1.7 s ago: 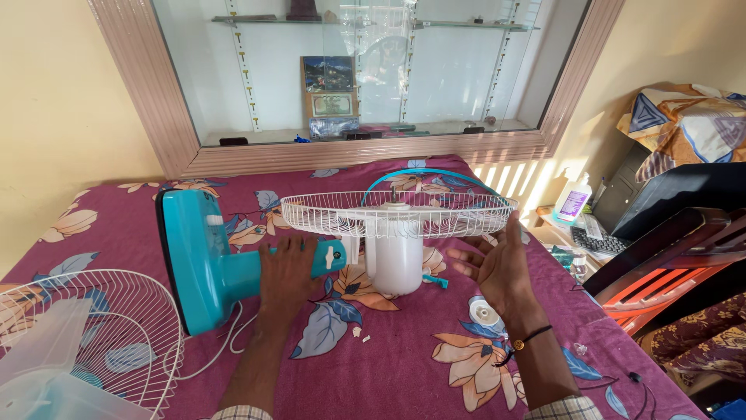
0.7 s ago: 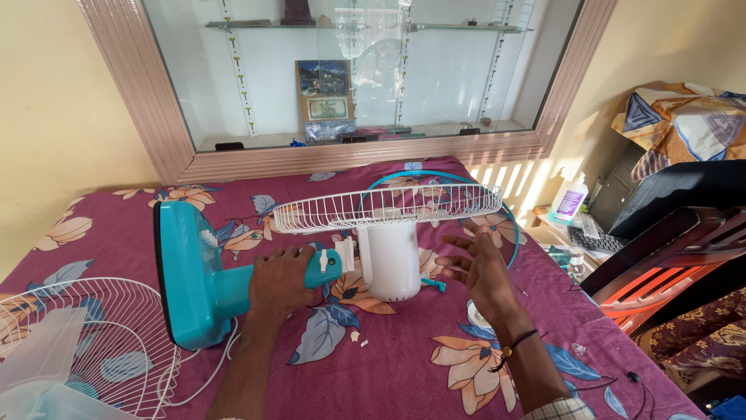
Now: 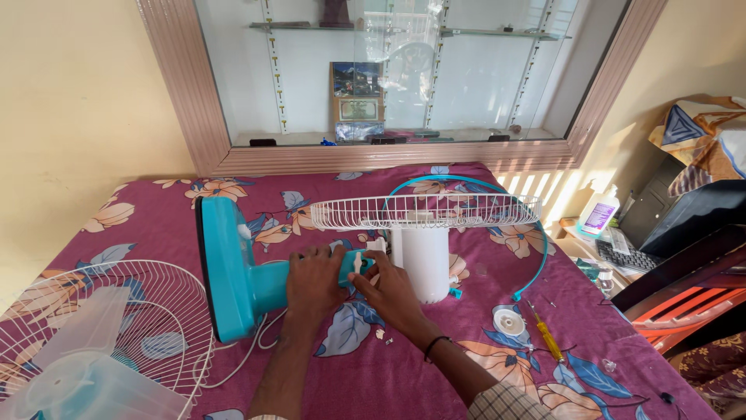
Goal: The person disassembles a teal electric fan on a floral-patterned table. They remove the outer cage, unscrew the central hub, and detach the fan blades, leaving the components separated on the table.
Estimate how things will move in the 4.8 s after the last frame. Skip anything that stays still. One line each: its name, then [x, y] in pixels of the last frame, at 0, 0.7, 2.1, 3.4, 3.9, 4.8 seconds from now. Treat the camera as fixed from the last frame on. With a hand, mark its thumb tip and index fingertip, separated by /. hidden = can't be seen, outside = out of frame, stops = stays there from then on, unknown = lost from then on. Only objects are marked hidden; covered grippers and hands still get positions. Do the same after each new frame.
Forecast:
teal table fan body with white motor and rear cage: [347, 259] [344, 260] [348, 261] [354, 272] stops
small white wing knob: [358, 264] [357, 265] [360, 268] [366, 281] stops
left hand: [341, 287]/[338, 249] [340, 291]/[334, 254] [342, 292]/[334, 254] [347, 302]/[344, 265] stops
right hand: [352, 276]/[364, 258] [351, 270]/[361, 259] [384, 283]/[389, 286] [372, 292]/[372, 275] [392, 267]/[393, 278] [364, 289]/[360, 269]

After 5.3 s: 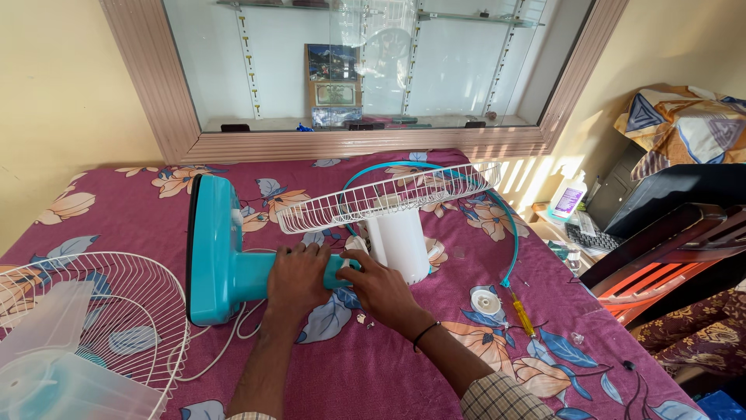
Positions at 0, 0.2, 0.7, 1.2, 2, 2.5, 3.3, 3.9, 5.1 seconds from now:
right hand: [352, 285]/[341, 277] [354, 279]/[343, 268] [340, 272]/[350, 261] [354, 279]/[338, 266] [341, 264]/[359, 264] [349, 278]/[338, 265] [355, 262]/[362, 258] [348, 272]/[342, 256] [350, 267]/[355, 249]

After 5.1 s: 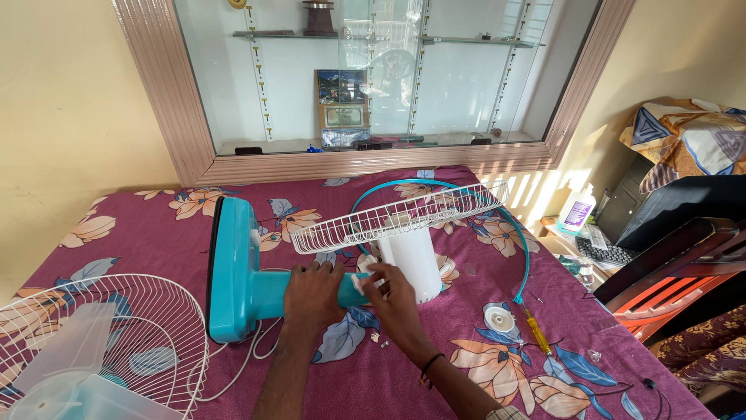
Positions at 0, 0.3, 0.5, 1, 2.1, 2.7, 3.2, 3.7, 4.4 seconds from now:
right hand: [364, 284]/[368, 266] [364, 290]/[354, 278] [366, 294]/[355, 284] [373, 273]/[374, 262] [385, 273]/[385, 258] [366, 291]/[358, 292] [380, 280]/[380, 267] [371, 301]/[353, 279] [362, 313]/[356, 297]

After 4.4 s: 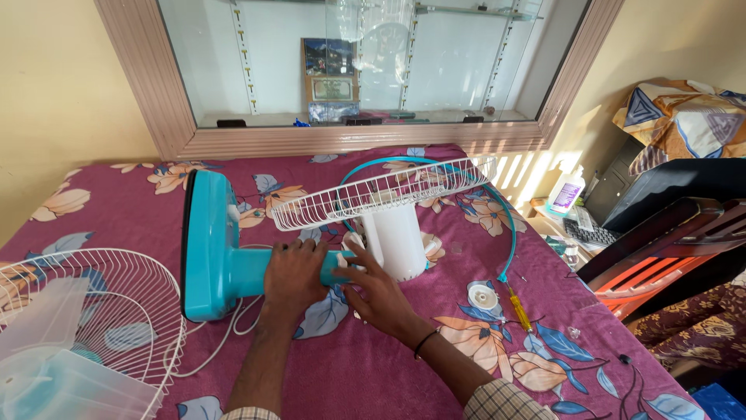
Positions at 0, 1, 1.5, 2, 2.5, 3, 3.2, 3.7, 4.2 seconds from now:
right hand: [344, 288]/[338, 272] [355, 279]/[340, 272] [338, 275]/[346, 267] [341, 277]/[336, 261] [342, 279]/[333, 263] [342, 270]/[348, 256] [350, 259]/[359, 262] [339, 266]/[352, 256] [343, 285]/[334, 274]

